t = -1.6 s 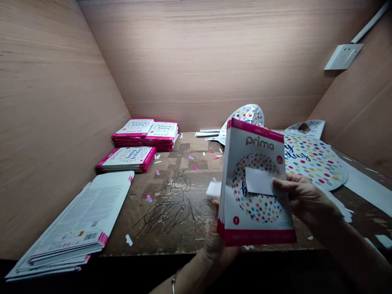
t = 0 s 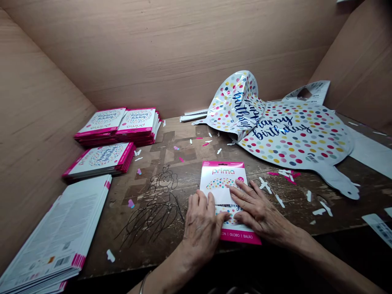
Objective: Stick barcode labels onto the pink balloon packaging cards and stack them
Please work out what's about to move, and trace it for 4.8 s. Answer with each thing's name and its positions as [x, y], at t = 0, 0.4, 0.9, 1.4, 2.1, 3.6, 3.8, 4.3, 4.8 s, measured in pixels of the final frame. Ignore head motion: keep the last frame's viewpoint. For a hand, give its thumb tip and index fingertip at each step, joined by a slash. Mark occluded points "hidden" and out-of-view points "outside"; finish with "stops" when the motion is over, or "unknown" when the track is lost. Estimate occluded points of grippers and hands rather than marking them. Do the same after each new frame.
white barcode label: [379, 229] [379, 229] [379, 229] [379, 229] [379, 229] [379, 229] [379, 229] [383, 229] [304, 212]
left hand: [223, 212]/[212, 198] [221, 233]/[214, 196] [216, 237]/[212, 192] [211, 235]/[217, 192] [211, 244]/[221, 195] [213, 243]/[229, 202] [213, 241]/[229, 199] [212, 239]/[229, 201] [215, 248]/[227, 206]
right hand: [236, 216]/[227, 196] [237, 217]/[227, 196] [238, 218]/[226, 199] [238, 218]/[226, 199] [241, 217]/[233, 197] [240, 216]/[232, 199] [355, 231]/[346, 212] [391, 230]/[386, 233] [292, 206]/[289, 211]

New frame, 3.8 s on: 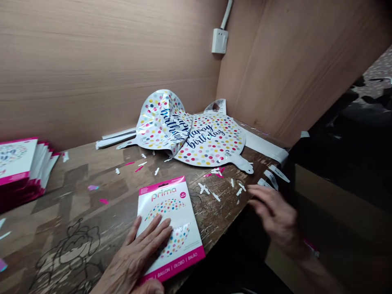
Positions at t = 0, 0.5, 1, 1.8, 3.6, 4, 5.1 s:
white paper band: [171, 220] [169, 223] [171, 228] [168, 229] hidden hidden hidden
white barcode label: [266, 185] [268, 190] [227, 207] [172, 227] hidden hidden hidden
left hand: outside/[171, 231] outside/[172, 232] outside/[172, 238] outside/[173, 239] unknown
right hand: [253, 205]/[247, 194] [270, 190]/[270, 191] [219, 208]/[221, 212] [174, 221]/[180, 228] outside unknown

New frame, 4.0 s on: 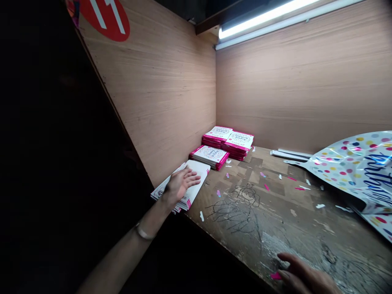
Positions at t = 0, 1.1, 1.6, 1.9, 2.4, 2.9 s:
bundle of pink balloon packs: [209, 154] [209, 152] [209, 152] [209, 153] [319, 214] [328, 228]
left hand: [189, 167]/[193, 170] [205, 149]/[205, 151] [208, 142]/[206, 144] [206, 145]/[205, 146] [292, 223]/[291, 211] [305, 230]/[299, 211]

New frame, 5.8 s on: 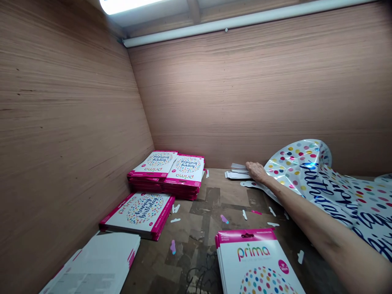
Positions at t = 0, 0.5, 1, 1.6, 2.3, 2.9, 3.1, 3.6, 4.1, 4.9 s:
white paper band: hidden [243, 164] [240, 196] [259, 190] [259, 206] [261, 206] [261, 205] [261, 206] [261, 206] [286, 247]
long white paper strip: hidden [243, 163] [240, 195] [258, 189] [265, 205] [268, 204] [269, 204] [269, 205] [268, 206] [275, 213]
right hand: [245, 171]/[246, 167] [240, 165]/[241, 162] [234, 200]/[237, 199] [233, 197]/[235, 196] [239, 211]/[236, 203] [246, 212]/[245, 216] [247, 211]/[247, 215] [244, 210]/[244, 213] [242, 207]/[241, 209] [302, 231]/[304, 238]

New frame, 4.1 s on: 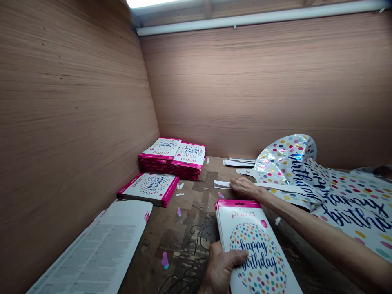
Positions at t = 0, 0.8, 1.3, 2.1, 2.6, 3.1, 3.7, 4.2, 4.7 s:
bundle of pink balloon packs: [252, 249] [259, 264] [261, 263] outside outside outside outside outside outside
white paper band: [251, 186] [265, 209] [266, 243] [285, 266] outside outside outside outside outside
left hand: [248, 257]/[250, 241] [250, 251]/[248, 239] [253, 249]/[249, 236] [258, 284]/[254, 255] outside/[277, 283] outside outside outside outside
right hand: [235, 187]/[234, 189] [278, 197]/[279, 202] [282, 235]/[284, 241] [316, 237]/[299, 229] unknown

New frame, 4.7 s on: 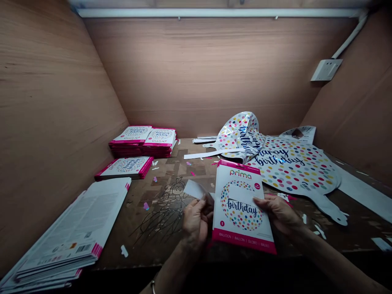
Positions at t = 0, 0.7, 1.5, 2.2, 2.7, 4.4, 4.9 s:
bundle of pink balloon packs: [241, 206] [230, 212] [228, 211] [227, 211] [228, 211] [227, 205] [228, 208]
white paper band: [240, 194] [229, 201] [231, 207] [225, 202] [227, 203] [229, 197] [230, 200]
right hand: [251, 200]/[249, 201] [236, 204]/[241, 213] [231, 221]/[221, 207] [231, 224]/[221, 206] [238, 222]/[229, 199] [341, 213]/[332, 199] outside

